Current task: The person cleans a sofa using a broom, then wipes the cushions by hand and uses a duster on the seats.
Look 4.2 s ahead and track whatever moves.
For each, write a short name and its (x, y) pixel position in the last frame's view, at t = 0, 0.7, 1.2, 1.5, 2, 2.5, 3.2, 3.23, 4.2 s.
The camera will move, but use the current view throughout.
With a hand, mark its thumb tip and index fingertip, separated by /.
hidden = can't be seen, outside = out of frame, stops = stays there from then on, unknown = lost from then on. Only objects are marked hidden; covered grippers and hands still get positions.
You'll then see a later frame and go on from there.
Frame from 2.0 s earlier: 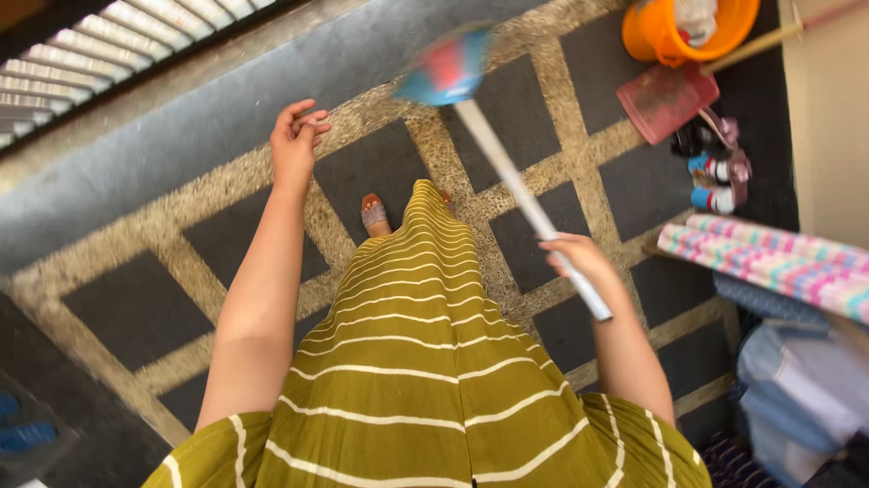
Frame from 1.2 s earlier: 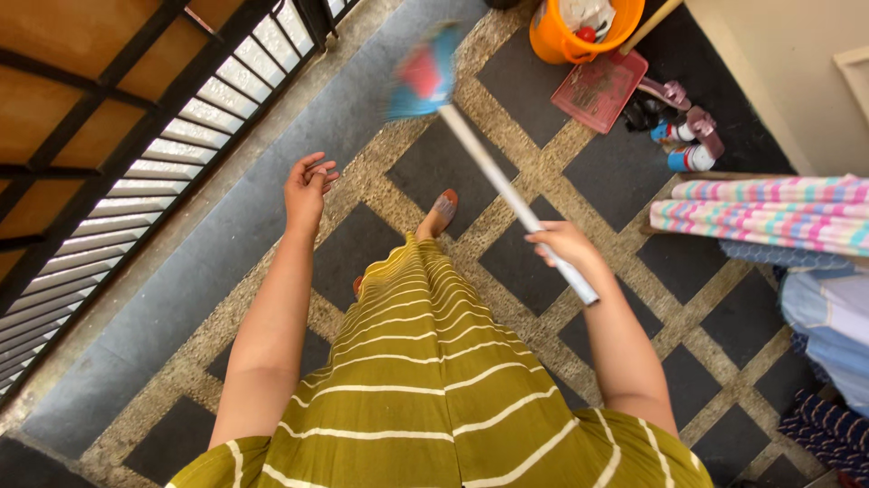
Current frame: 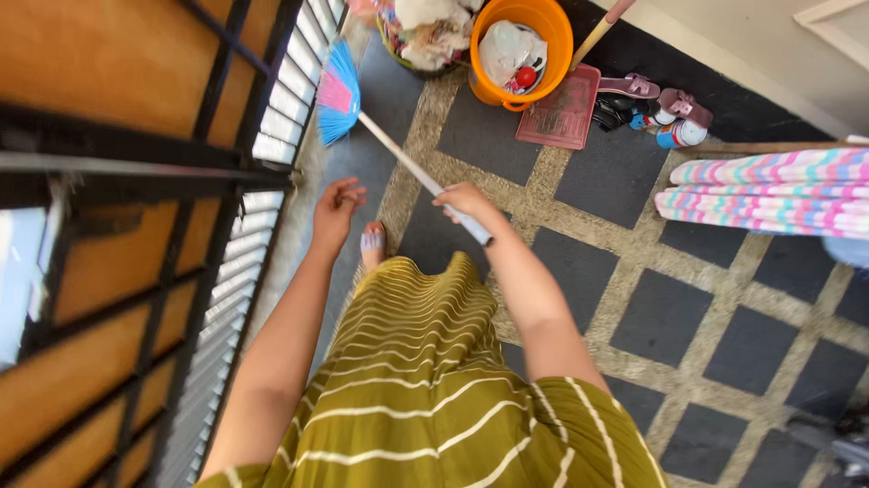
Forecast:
blue plastic broom with white handle: (395, 150) (513, 226) (606, 178) (658, 95) (692, 21) outside hidden hidden hidden
left hand: (350, 196)/(354, 181) (446, 112)/(455, 100) (540, 107)/(550, 95) (558, 59)/(566, 50) outside outside (460, 465)/(441, 467) (465, 487)/outside outside
right hand: (438, 200)/(440, 200) (540, 300)/(541, 297) (605, 229)/(606, 215) (684, 89)/(666, 96) outside outside (405, 343)/(381, 346) (405, 367)/(381, 370) outside

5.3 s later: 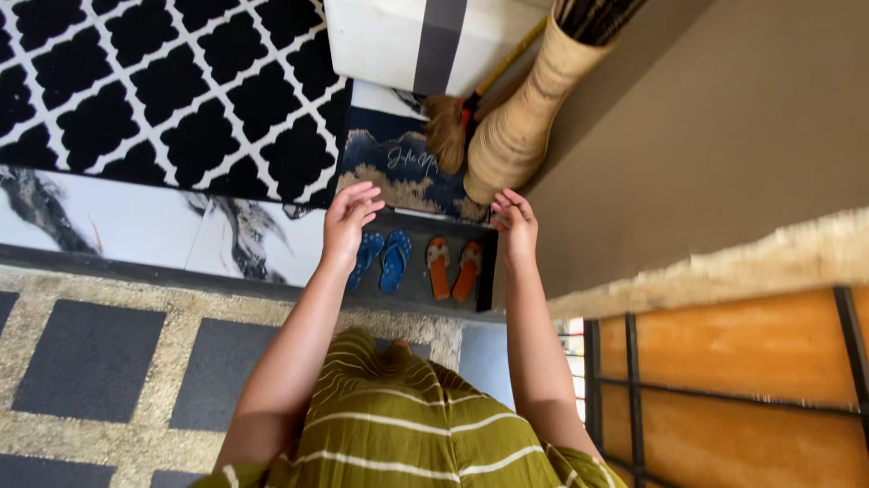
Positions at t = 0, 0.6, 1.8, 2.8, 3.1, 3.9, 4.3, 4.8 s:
grass broom with yellow handle: (494, 75) (494, 75) (532, 71) outside outside outside outside outside
left hand: (365, 204)/(369, 187) (346, 33)/(348, 24) outside outside outside outside outside outside
right hand: (509, 207)/(504, 194) (475, 36)/(473, 35) outside outside outside outside outside outside

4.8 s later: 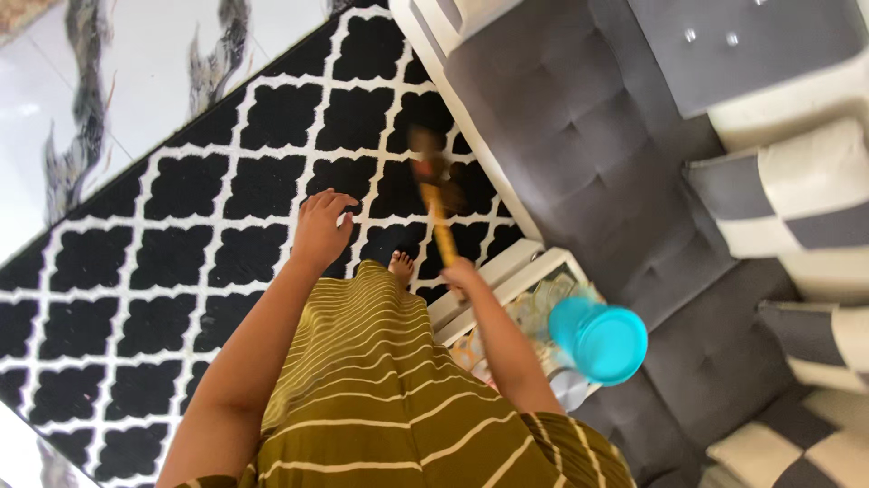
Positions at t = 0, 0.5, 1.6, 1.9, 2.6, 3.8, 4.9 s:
grass broom with yellow handle: (434, 203) (453, 182) (206, 161) outside outside outside outside
left hand: (349, 216)/(352, 203) (314, 192)/(314, 178) (132, 139)/(126, 122) (124, 29)/(118, 12) outside outside outside
right hand: (440, 273)/(443, 271) (461, 254)/(470, 245) (285, 197)/(289, 197) (322, 70)/(323, 58) outside outside outside

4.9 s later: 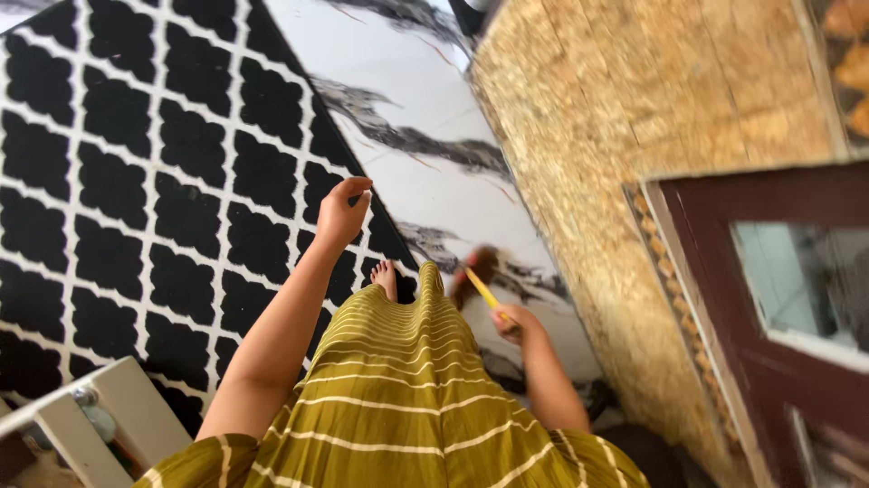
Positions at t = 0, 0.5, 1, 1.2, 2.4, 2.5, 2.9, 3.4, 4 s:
grass broom with yellow handle: (479, 285) (395, 166) (429, 125) (449, 111) (445, 389) (411, 358) (328, 269) (400, 397) (205, 245)
left hand: (365, 195)/(366, 182) (327, 168)/(321, 158) (343, 221)/(333, 213) (342, 246)/(331, 240) (419, 482)/(410, 483) outside outside (379, 476)/(371, 478) outside
right hand: (486, 305)/(495, 314) (484, 227)/(480, 218) (487, 159)/(488, 155) (526, 146)/(522, 141) (470, 344)/(472, 337) (446, 320)/(448, 315) (398, 253)/(399, 243) (409, 352)/(404, 338) (302, 244)/(300, 238)

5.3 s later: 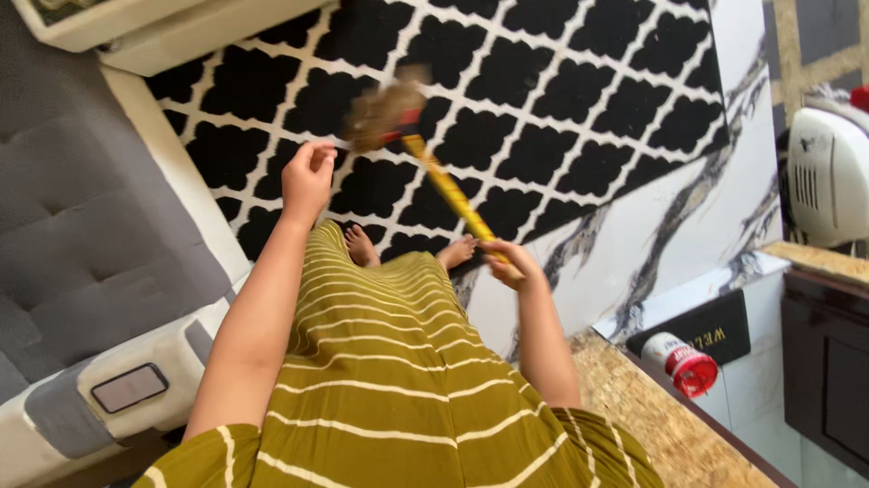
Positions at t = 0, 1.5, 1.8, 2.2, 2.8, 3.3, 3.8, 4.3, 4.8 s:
grass broom with yellow handle: (429, 165) (595, 101) (706, 64) (458, 80) outside (355, 158) (265, 140) (224, 153) (476, 1)
left hand: (331, 158)/(332, 147) (531, 9)/(532, 2) outside outside (413, 70)/(407, 62) (327, 149)/(321, 142) (250, 237)/(245, 231) (246, 202)/(241, 198) (236, 186)/(232, 180)
right hand: (486, 245)/(488, 248) (591, 155)/(590, 161) (649, 138)/(653, 144) (521, 100)/(523, 109) (646, 10)/(653, 11) (431, 130)/(438, 136) (325, 137)/(334, 138) (308, 153)/(318, 154) (500, 49)/(507, 53)

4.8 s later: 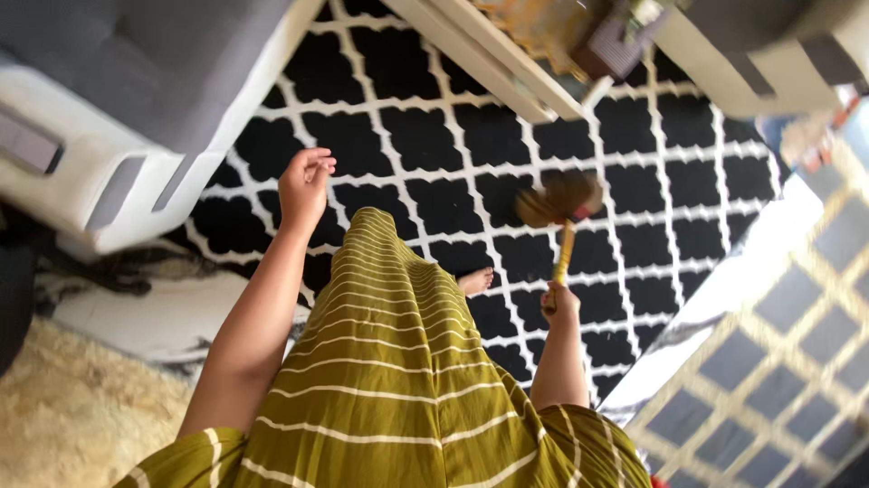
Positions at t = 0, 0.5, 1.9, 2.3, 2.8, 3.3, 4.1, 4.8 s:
grass broom with yellow handle: (566, 240) (428, 163) (479, 234) (623, 385) (516, 321) (658, 449) (640, 267) (632, 194)
left hand: (325, 163)/(327, 154) (364, 165)/(368, 158) (493, 225)/(499, 220) (560, 284)/(567, 281) (615, 340)/(621, 337) (599, 305)/(605, 302) (674, 192)/(681, 192) (719, 166)/(723, 164)
right hand: (547, 277)/(547, 282) (476, 253)/(461, 248) (488, 296)/(483, 300) (568, 395)/(566, 399) (530, 388)/(527, 391) (594, 441)/(593, 442) (607, 311)/(602, 312) (637, 253)/(630, 256)

